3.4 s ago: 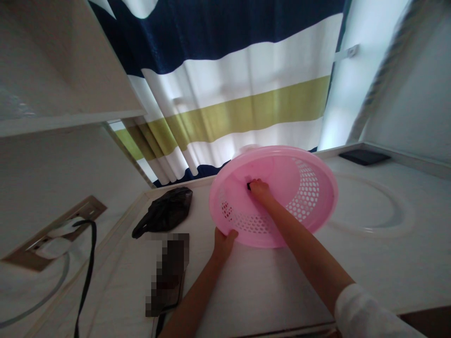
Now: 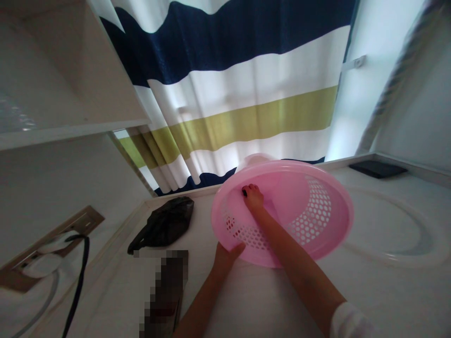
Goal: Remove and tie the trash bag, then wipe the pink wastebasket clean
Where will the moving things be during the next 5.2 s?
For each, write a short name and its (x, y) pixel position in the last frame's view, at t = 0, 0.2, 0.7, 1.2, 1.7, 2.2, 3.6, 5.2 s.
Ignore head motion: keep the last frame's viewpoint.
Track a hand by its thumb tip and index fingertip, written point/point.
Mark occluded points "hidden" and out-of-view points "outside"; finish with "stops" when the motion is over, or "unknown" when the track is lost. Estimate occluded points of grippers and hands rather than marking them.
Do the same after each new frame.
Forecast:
pink wastebasket: (280, 211) (280, 211) (280, 211) (282, 212) (277, 214) (266, 220) (283, 220) (285, 221)
left hand: (244, 244)/(236, 226) (246, 244)/(238, 226) (243, 247)/(239, 232) (245, 244)/(239, 227) (250, 247)/(241, 230) (238, 253)/(231, 233) (240, 259)/(232, 234) (243, 255)/(234, 232)

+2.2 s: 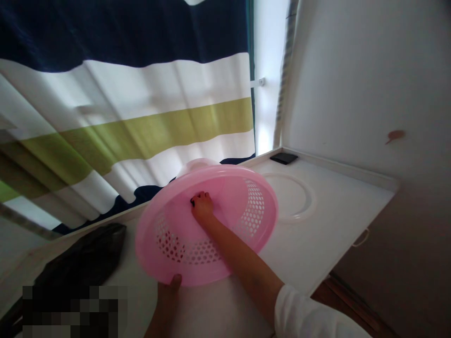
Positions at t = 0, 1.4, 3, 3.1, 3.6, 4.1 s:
pink wastebasket: (208, 221) (220, 216) stops

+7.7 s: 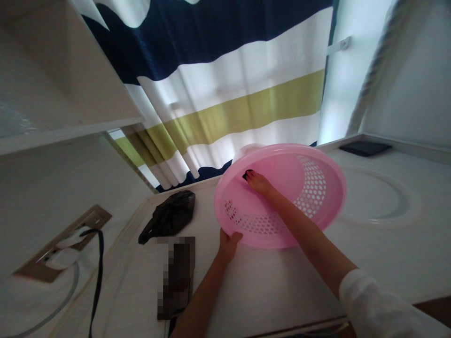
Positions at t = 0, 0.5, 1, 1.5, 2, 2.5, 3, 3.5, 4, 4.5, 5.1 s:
pink wastebasket: (278, 194) (278, 195) (279, 195) (279, 197) (281, 197) (286, 197) stops
small dark cleaning cloth: (247, 176) (247, 181) (248, 182) (250, 185) (251, 184) (255, 178) (265, 166) (269, 163) (262, 167) (266, 166) (260, 166)
left hand: (241, 234)/(235, 217) (242, 233)/(237, 214) (242, 233)/(238, 215) (240, 232)/(235, 219) (241, 231)/(236, 218) (244, 230)/(238, 215) (244, 230)/(239, 214) (247, 230)/(241, 211) (249, 231)/(243, 212) stops
right hand: (250, 181)/(247, 178) (250, 187)/(249, 187) (250, 187)/(249, 187) (250, 185)/(252, 185) (252, 184)/(254, 182) (256, 176)/(256, 178) (266, 164)/(263, 160) (268, 158)/(268, 152) (263, 163)/(260, 156) (267, 162)/(264, 153) (264, 167)/(255, 159)

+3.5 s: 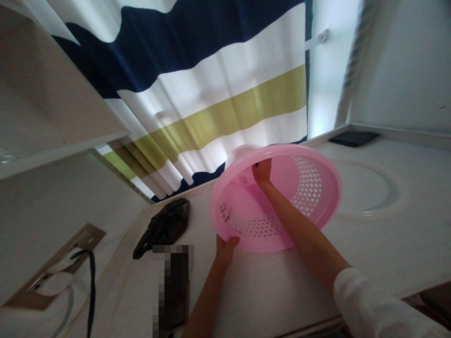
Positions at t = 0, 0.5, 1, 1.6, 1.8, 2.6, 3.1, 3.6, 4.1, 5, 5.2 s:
small dark cleaning cloth: (257, 164) (251, 169) (255, 167) (248, 168) (247, 170) (247, 183) (247, 185) (253, 167) (257, 165) (254, 167) (252, 167)
right hand: (255, 159)/(255, 153) (251, 164)/(247, 158) (256, 163)/(251, 154) (252, 168)/(243, 161) (250, 170)/(243, 166) (247, 184)/(251, 183) (247, 189)/(250, 185) (251, 162)/(250, 158) (259, 162)/(257, 153) (256, 167)/(252, 159) (254, 169)/(251, 166)

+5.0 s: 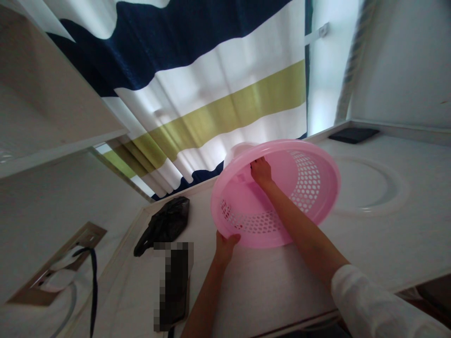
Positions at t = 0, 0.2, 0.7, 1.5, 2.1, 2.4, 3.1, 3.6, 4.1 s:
small dark cleaning cloth: (253, 164) (251, 165) (248, 172) (252, 168) (258, 161) (258, 161) (251, 171) (250, 179) (253, 168)
right hand: (255, 164)/(251, 156) (253, 167)/(250, 163) (253, 176)/(252, 174) (259, 168)/(257, 168) (261, 162)/(257, 152) (261, 163)/(258, 156) (256, 174)/(256, 172) (254, 179)/(254, 177) (257, 169)/(257, 168)

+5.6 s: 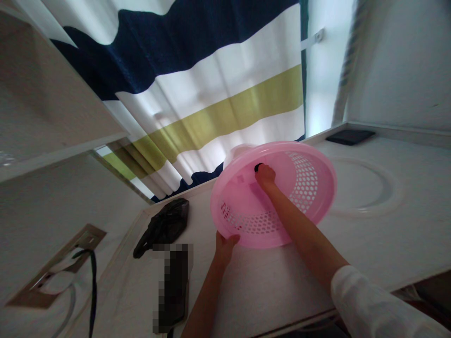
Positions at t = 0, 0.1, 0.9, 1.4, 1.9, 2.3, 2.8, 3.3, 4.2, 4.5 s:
small dark cleaning cloth: (257, 167) (257, 168) (247, 180) (244, 183) (252, 176) (258, 170) (260, 162) (248, 168) (240, 174) (241, 171)
right hand: (261, 171)/(262, 170) (260, 172)/(261, 171) (250, 182)/(251, 180) (247, 185)/(248, 182) (257, 175)/(259, 175) (263, 171)/(263, 170) (259, 164)/(264, 157) (246, 171)/(244, 158) (237, 184)/(229, 181) (239, 177)/(232, 170)

